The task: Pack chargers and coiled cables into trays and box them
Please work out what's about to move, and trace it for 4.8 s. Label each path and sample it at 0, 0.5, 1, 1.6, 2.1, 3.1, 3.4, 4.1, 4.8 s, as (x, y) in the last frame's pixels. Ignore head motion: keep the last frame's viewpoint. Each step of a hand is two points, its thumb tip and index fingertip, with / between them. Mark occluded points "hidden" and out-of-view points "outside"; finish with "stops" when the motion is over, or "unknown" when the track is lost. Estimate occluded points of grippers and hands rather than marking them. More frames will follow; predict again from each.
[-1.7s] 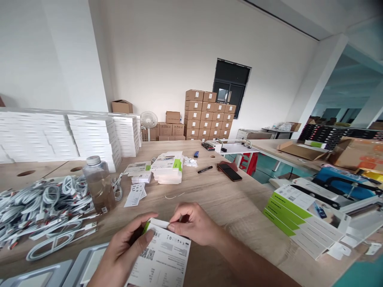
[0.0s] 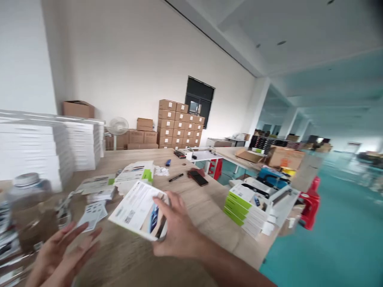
white and green charger box: (140, 210) (257, 195) stops
white and green charger box: (135, 171) (135, 171) (135, 171) (131, 178) outside outside outside outside outside
right hand: (161, 248)/(158, 198) (266, 206)/(259, 188) (246, 195)/(246, 179) (139, 191)/(135, 182) outside (139, 274)/(134, 272) outside (144, 221)/(140, 219) (88, 236)/(83, 223)

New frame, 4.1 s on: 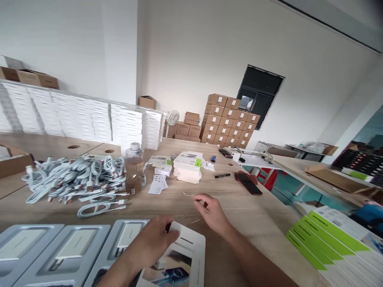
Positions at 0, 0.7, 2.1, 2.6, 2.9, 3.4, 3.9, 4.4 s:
white and green charger box: (174, 267) (169, 259) hidden (195, 254) (193, 252) (187, 258) (190, 256) (190, 256)
bunch of white hang tabs: (208, 166) (208, 166) (207, 171) (210, 210) (215, 198) stops
white hang tab: hidden hidden hidden hidden hidden (195, 186) (186, 217) (187, 230)
left hand: (177, 230)/(170, 236) (171, 242)/(168, 245) unknown
right hand: (197, 202)/(192, 199) (155, 196)/(152, 186) (200, 178)/(202, 174) (204, 191)/(205, 191) (191, 198)/(192, 195) (191, 193)/(194, 192) (196, 218)/(187, 222) (188, 228)/(187, 237)

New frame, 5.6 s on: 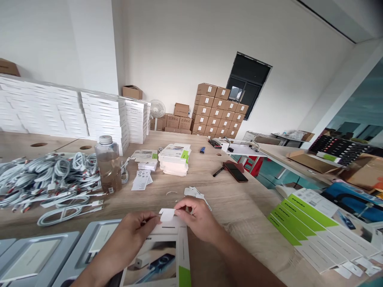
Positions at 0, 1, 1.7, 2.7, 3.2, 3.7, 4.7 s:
white and green charger box: (159, 261) (160, 252) (165, 252) (160, 252) (145, 235) (158, 236) (169, 228)
left hand: (161, 218)/(160, 232) (157, 212)/(162, 211) (168, 221)/(163, 207) (163, 216)/(162, 202) (137, 200)/(155, 200) (147, 216)/(162, 211) (153, 203)/(147, 186)
right hand: (177, 212)/(174, 212) (180, 215)/(171, 221) (177, 218)/(175, 199) (175, 218)/(176, 205) (187, 197)/(189, 198) (177, 214)/(178, 208) (181, 212)/(183, 181)

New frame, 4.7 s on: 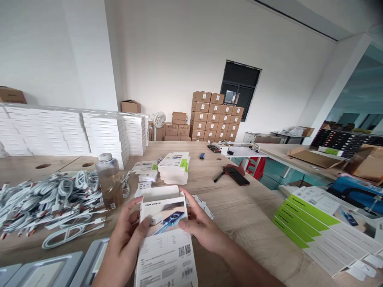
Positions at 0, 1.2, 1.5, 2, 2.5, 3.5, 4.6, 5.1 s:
white and green charger box: (166, 239) (171, 258) (171, 258) (157, 251) (174, 263) (162, 237) (128, 185) (138, 192)
plastic tray with charger and cable: (94, 262) (94, 262) (94, 262) (94, 262) (94, 262) (94, 262) outside (202, 188)
white hang tab: hidden (182, 216) (182, 219) (169, 214) (156, 211) (131, 206) (82, 211) (98, 212)
small white instruction leaflet: (142, 189) (142, 189) (142, 189) (142, 189) (142, 189) (157, 175) hidden hidden
left hand: (151, 215)/(145, 199) (163, 228)/(165, 217) (165, 226)/(161, 207) (152, 216)/(151, 209) (166, 243)/(170, 230) (129, 228)/(139, 220) (100, 216)/(110, 199) (124, 212)/(123, 196)
right hand: (180, 222)/(181, 190) (180, 222)/(178, 221) (179, 227)/(181, 229) (178, 231)/(168, 216) (177, 229)/(174, 229) (167, 170)/(166, 168) outside/(90, 264) (206, 191)/(209, 178)

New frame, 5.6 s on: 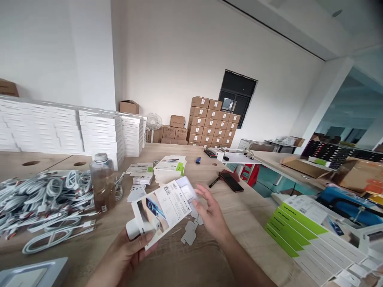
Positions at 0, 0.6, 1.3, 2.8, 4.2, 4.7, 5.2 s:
white and green charger box: (163, 211) (160, 249) (158, 263) (148, 265) (329, 219) (327, 221) (316, 215)
left hand: (159, 232)/(153, 210) (153, 225)/(145, 202) (152, 227)/(158, 224) (144, 220)/(144, 219) unknown
right hand: (195, 202)/(197, 187) (183, 218)/(183, 195) (177, 224)/(175, 220) (178, 224)/(168, 225) (341, 237)/(334, 206) (343, 242)/(329, 202) (249, 196)/(245, 176)

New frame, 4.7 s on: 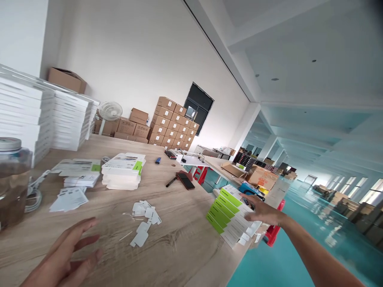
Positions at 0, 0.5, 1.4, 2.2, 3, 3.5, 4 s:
white and green charger box: (124, 163) (124, 163) (85, 274) outside outside outside outside
right hand: (246, 216)/(243, 193) (200, 192)/(198, 176) outside/(98, 280) (118, 264)/(119, 254) (116, 284)/outside (123, 242)/(119, 245) (151, 217)/(151, 213)

